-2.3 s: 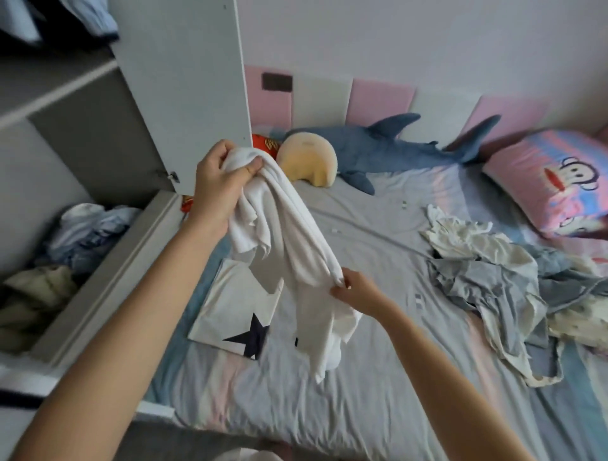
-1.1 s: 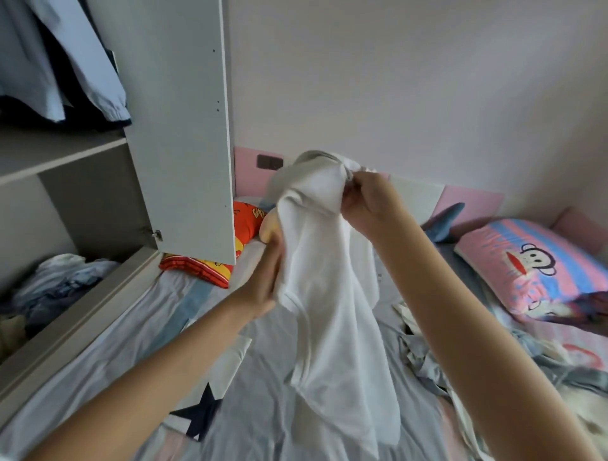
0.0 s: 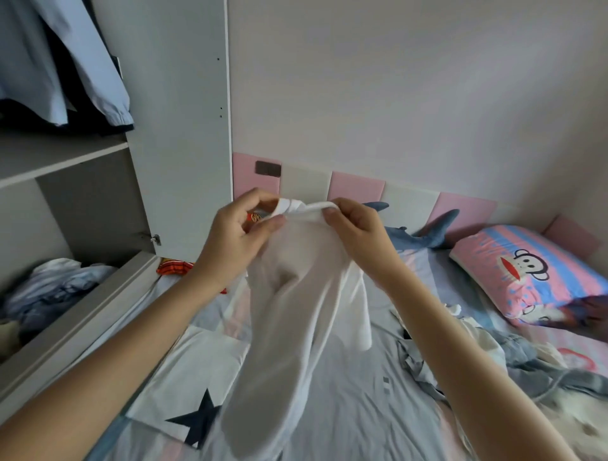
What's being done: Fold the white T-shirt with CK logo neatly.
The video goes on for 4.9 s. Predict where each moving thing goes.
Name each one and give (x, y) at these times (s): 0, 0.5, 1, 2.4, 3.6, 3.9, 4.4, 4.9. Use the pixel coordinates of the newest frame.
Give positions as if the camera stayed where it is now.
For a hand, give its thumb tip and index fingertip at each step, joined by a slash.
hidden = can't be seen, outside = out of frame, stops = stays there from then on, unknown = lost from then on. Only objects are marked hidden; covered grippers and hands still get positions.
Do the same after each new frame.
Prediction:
white CK logo T-shirt: (295, 314) (301, 337) (332, 318) (325, 408) (372, 271) (334, 348) (314, 411) (316, 406)
left hand: (285, 217)/(287, 206) (314, 224)/(305, 226) (278, 306)/(269, 286) (245, 335)/(248, 328) (288, 236)/(287, 237) (261, 371)/(260, 375) outside outside/(292, 460)
right hand: (324, 210)/(322, 228) (326, 204)/(320, 211) (411, 185)/(402, 185) (421, 435)/(423, 415) (463, 298)/(463, 297) (411, 413)/(408, 413) outside outside

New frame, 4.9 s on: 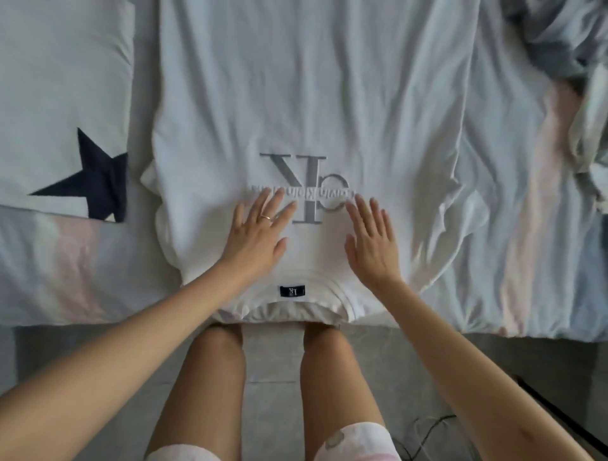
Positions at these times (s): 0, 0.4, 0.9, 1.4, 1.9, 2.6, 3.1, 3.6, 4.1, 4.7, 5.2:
white CK logo T-shirt: (313, 124) (310, 132) (318, 110) (321, 101) (320, 100) (317, 87) (315, 69) (310, 57) (311, 62) (308, 64) (308, 68)
left hand: (277, 244)/(280, 210) (299, 12)/outside outside outside outside outside outside outside outside outside outside
right hand: (358, 240)/(356, 209) (361, 27)/outside outside outside outside outside outside stops

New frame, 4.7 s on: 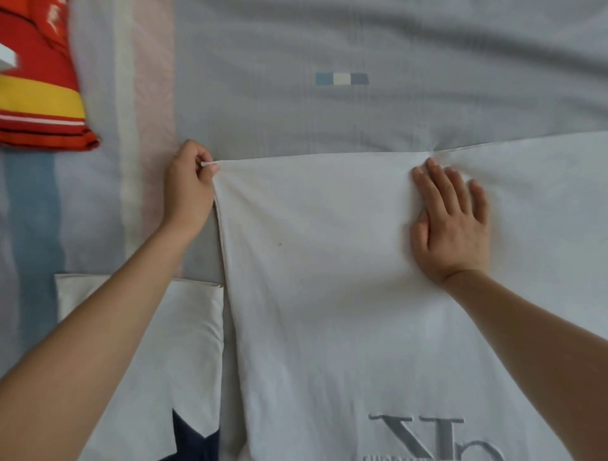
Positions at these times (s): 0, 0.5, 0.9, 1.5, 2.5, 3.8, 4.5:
white CK logo T-shirt: (432, 352) (431, 347) (429, 353) (423, 380) (477, 449) (456, 454) outside
left hand: (210, 163)/(211, 161) (315, 245)/(332, 201) (287, 183)/(275, 134) (428, 439)/(424, 390) outside outside outside
right hand: (421, 219)/(422, 169) (421, 220)/(421, 169) (421, 218)/(420, 169) outside outside outside outside

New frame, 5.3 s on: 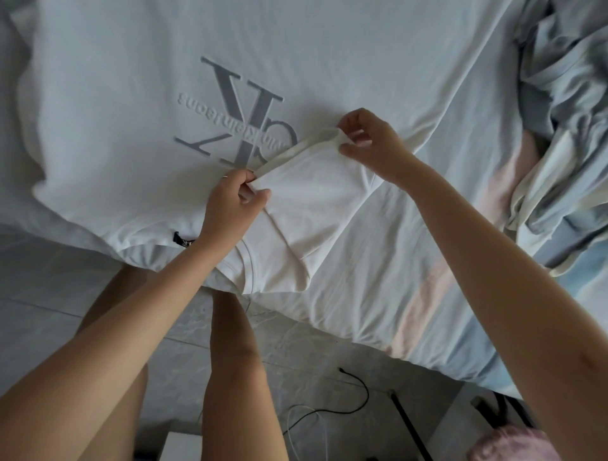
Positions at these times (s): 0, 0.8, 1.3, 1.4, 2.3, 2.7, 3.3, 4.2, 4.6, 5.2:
white CK logo T-shirt: (252, 90) (253, 94) (253, 101) (252, 106) (254, 114) (253, 108) (258, 107) (261, 87) (265, 81) (197, 42)
left hand: (266, 190)/(257, 183) (247, 174)/(239, 170) (310, 245)/(302, 242) (314, 252)/(307, 253) (293, 215)/(282, 215) (274, 209)/(268, 200) (315, 241)/(311, 182) (272, 224)/(297, 194) (34, 99)/(29, 57) (39, 44)/(55, 40)
right hand: (344, 148)/(340, 130) (334, 129)/(340, 127) (369, 161)/(371, 153) (371, 171)/(370, 156) (354, 160)/(349, 148) (354, 148)/(354, 140) (356, 163)/(380, 133) (310, 272)/(337, 250) (163, 188)/(200, 166) (62, 156)/(81, 117)

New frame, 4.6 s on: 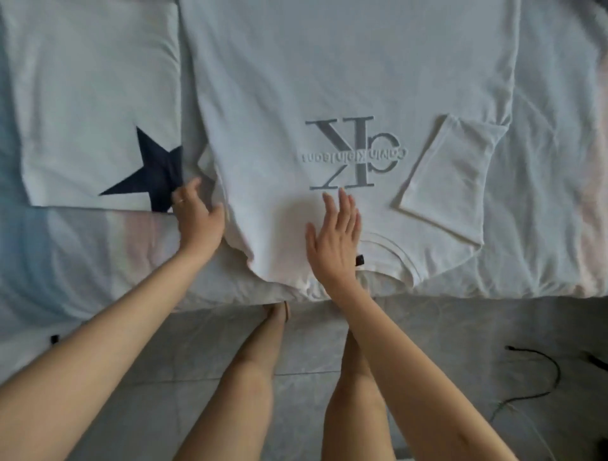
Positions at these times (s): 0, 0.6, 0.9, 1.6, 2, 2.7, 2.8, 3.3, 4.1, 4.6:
white CK logo T-shirt: (356, 109) (319, 108) (320, 109) (319, 114) (334, 114) (349, 115) (351, 117) (351, 120) (340, 123) (337, 122)
left hand: (221, 206)/(207, 182) (217, 169)/(222, 162) (204, 172)/(197, 159) (168, 200)/(151, 176) (225, 181)/(235, 165) (236, 118)/(241, 112) (241, 127)/(234, 121) (217, 143)/(213, 125) (227, 267)/(235, 270) (237, 170)/(227, 135)
right hand: (319, 225)/(336, 197) (251, 234)/(252, 203) (248, 238)/(244, 200) (245, 245)/(223, 215) (324, 217)/(328, 206) (310, 199)/(314, 205) (315, 196)/(319, 204) (308, 185)/(312, 205) (293, 200)/(295, 204) (298, 198)/(300, 200)

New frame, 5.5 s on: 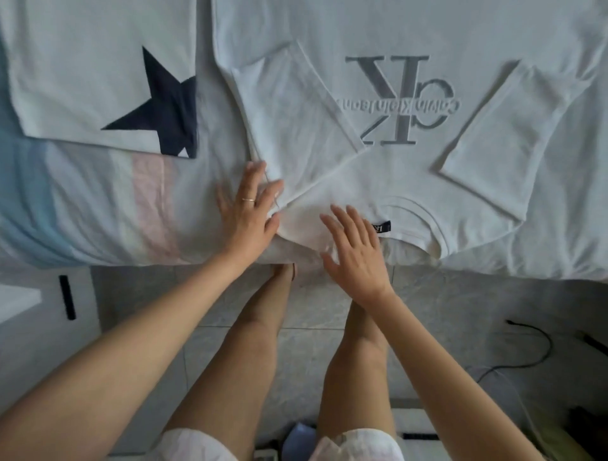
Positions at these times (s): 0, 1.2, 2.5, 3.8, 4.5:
white CK logo T-shirt: (399, 81) (405, 94) (401, 89) (404, 73) (400, 72)
left hand: (276, 215)/(280, 182) (280, 209)/(298, 202) outside (239, 139)/(231, 157) (225, 159)/(208, 158)
right hand: (324, 248)/(326, 210) (507, 229)/(478, 195) outside (542, 174)/(534, 179) (528, 154)/(561, 133)

